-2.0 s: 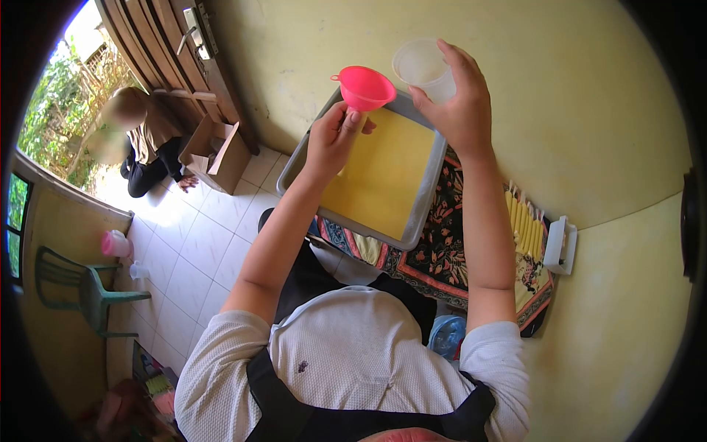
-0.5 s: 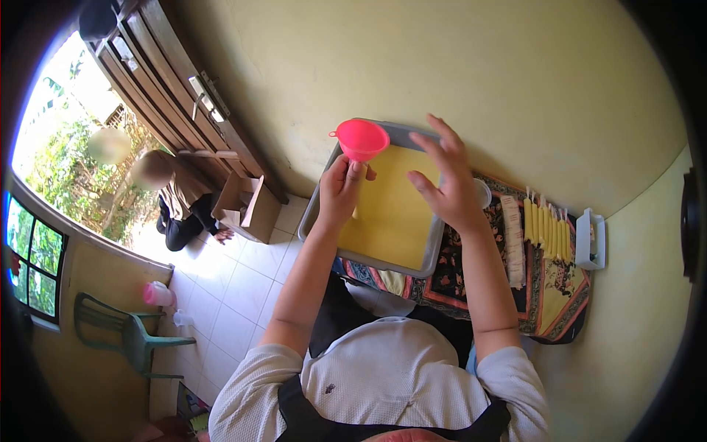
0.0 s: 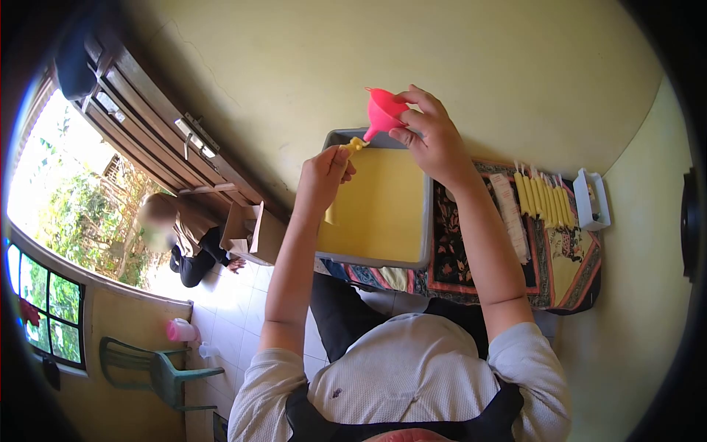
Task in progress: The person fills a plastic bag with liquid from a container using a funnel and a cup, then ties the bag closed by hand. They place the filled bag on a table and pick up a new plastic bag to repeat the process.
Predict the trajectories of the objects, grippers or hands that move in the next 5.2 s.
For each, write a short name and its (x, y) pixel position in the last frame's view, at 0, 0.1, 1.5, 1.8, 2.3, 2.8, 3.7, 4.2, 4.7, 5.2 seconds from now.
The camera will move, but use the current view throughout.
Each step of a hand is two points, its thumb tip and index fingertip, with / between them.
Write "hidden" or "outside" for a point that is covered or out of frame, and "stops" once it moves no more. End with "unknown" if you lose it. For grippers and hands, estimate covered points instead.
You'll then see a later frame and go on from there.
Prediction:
pink plastic funnel: (384, 112) (406, 118) (461, 176) stops
narrow plastic bag of yellow liquid: (334, 193) (335, 191) (346, 200) (345, 192) (360, 207) (349, 199) (360, 217) (343, 213) (356, 204) (363, 201)
left hand: (346, 149)/(349, 162) (353, 149)/(349, 163) (332, 157)/(341, 158) (336, 163)/(343, 162) (349, 168)/(348, 163) (329, 169)/(362, 176) (348, 179)/(363, 195) (343, 186)/(358, 185) (344, 172)/(356, 171) (350, 176)/(360, 173)
right hand: (390, 131)/(401, 121) (410, 137)/(422, 129) (467, 190)/(469, 184) (457, 186)/(462, 175) (347, 185)/(356, 175) (342, 168)/(341, 166) (342, 160)/(348, 174) (337, 165)/(344, 177) (343, 154)/(350, 165) (352, 150)/(355, 158)

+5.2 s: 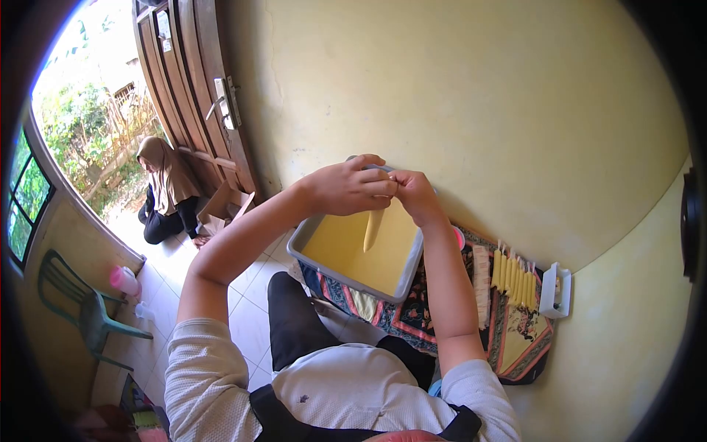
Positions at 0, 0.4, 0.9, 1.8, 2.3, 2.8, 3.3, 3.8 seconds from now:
narrow plastic bag of yellow liquid: (373, 227) (355, 233) (359, 237) (366, 233) (360, 239) (356, 238) (358, 217) (368, 231)
left hand: (373, 201)/(383, 202) (364, 201)/(375, 202) (371, 208)/(378, 209) (368, 206)/(375, 205) (367, 212)/(374, 209) (364, 212)/(373, 211) (357, 194)/(367, 196) (367, 210)/(375, 207)
right hand: (381, 180)/(378, 188) (383, 182)/(381, 186) (386, 189)/(384, 194) (380, 203)/(381, 199) (382, 203)/(387, 204) (389, 208)/(390, 204) (400, 210)/(395, 192) (385, 202)/(380, 188)

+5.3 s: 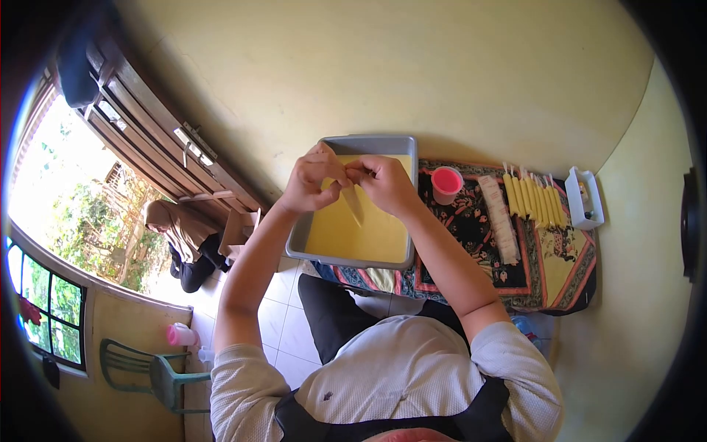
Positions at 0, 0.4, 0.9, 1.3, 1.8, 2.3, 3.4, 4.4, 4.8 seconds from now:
narrow plastic bag of yellow liquid: (351, 199) (345, 202) (343, 212) (340, 213) (359, 208) (355, 195) (352, 185) (366, 202) (365, 206)
left hand: (339, 184)/(341, 184) (331, 181)/(332, 176) (335, 180)/(335, 172) (340, 183)/(336, 174) (350, 181)/(340, 177) (344, 172)/(341, 171) (347, 173)/(338, 168) (352, 186)/(348, 177) (350, 184)/(346, 178)
right hand: (348, 174)/(345, 170) (347, 175)/(343, 173) (346, 181)/(347, 180) (351, 190)/(351, 188) (351, 182)/(355, 182) (353, 179)/(350, 175) (360, 177)/(360, 145) (361, 184)/(363, 178) (360, 185)/(362, 180)

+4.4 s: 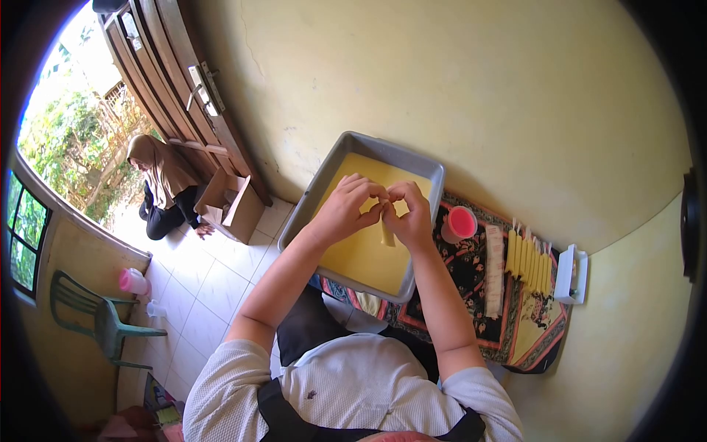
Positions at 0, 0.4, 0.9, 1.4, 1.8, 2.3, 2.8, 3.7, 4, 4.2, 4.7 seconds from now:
narrow plastic bag of yellow liquid: (388, 228) (385, 230) (384, 229) (385, 230) (383, 229) (382, 225) (381, 228) (384, 233) (380, 228) (376, 237) (386, 234)

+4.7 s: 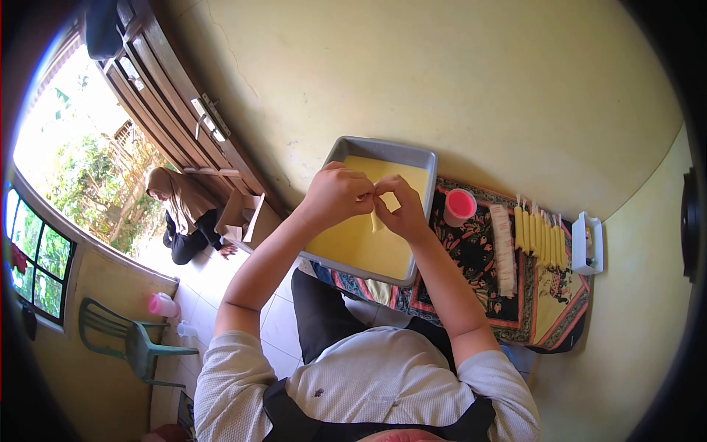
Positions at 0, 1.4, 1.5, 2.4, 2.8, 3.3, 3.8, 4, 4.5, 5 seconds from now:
narrow plastic bag of yellow liquid: (377, 219) (380, 218) (381, 220) (370, 222) (368, 213) (354, 216) (346, 230) (350, 219) (352, 222) (358, 228)
left hand: (366, 197)/(364, 196) (373, 198)/(368, 196) (371, 199)/(368, 195) (367, 197)/(366, 192) (359, 186)/(358, 187) (361, 188)/(359, 179) (355, 194)/(353, 191) (349, 192)/(345, 185) (353, 195)/(348, 190) (357, 200)/(356, 195)
right hand: (374, 198)/(380, 192) (380, 195)/(386, 193) (379, 197)/(385, 195) (372, 200)/(376, 194) (366, 189)/(370, 187) (364, 177)/(364, 173) (360, 189)/(363, 185) (363, 187)/(366, 184) (359, 196)/(362, 191) (370, 194)/(373, 192)

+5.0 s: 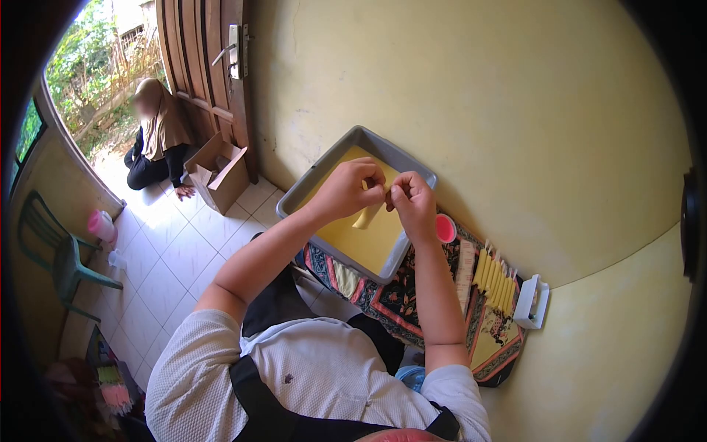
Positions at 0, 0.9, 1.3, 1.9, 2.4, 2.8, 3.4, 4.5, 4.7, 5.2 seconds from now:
narrow plastic bag of yellow liquid: (367, 214) (367, 217) (373, 215) (390, 204) (395, 193) (350, 221) hidden (382, 202) (418, 232) (490, 262)
left hand: (380, 188)/(378, 184) (381, 194)/(379, 192) (391, 196)/(391, 185) (393, 187)/(391, 198) (388, 198)/(386, 212) (381, 191)/(382, 202) (388, 197)/(388, 207) (380, 207)/(388, 201) (412, 241)/(413, 228) (481, 274)/(483, 261)
right hand: (389, 189)/(392, 188) (391, 196)/(394, 194) (396, 190)/(403, 194) (403, 184)/(408, 188) (407, 188)/(412, 189) (394, 188)/(398, 182) (393, 198)/(407, 199) (417, 216)/(424, 195) (419, 268)/(433, 240) (479, 276)/(490, 271)

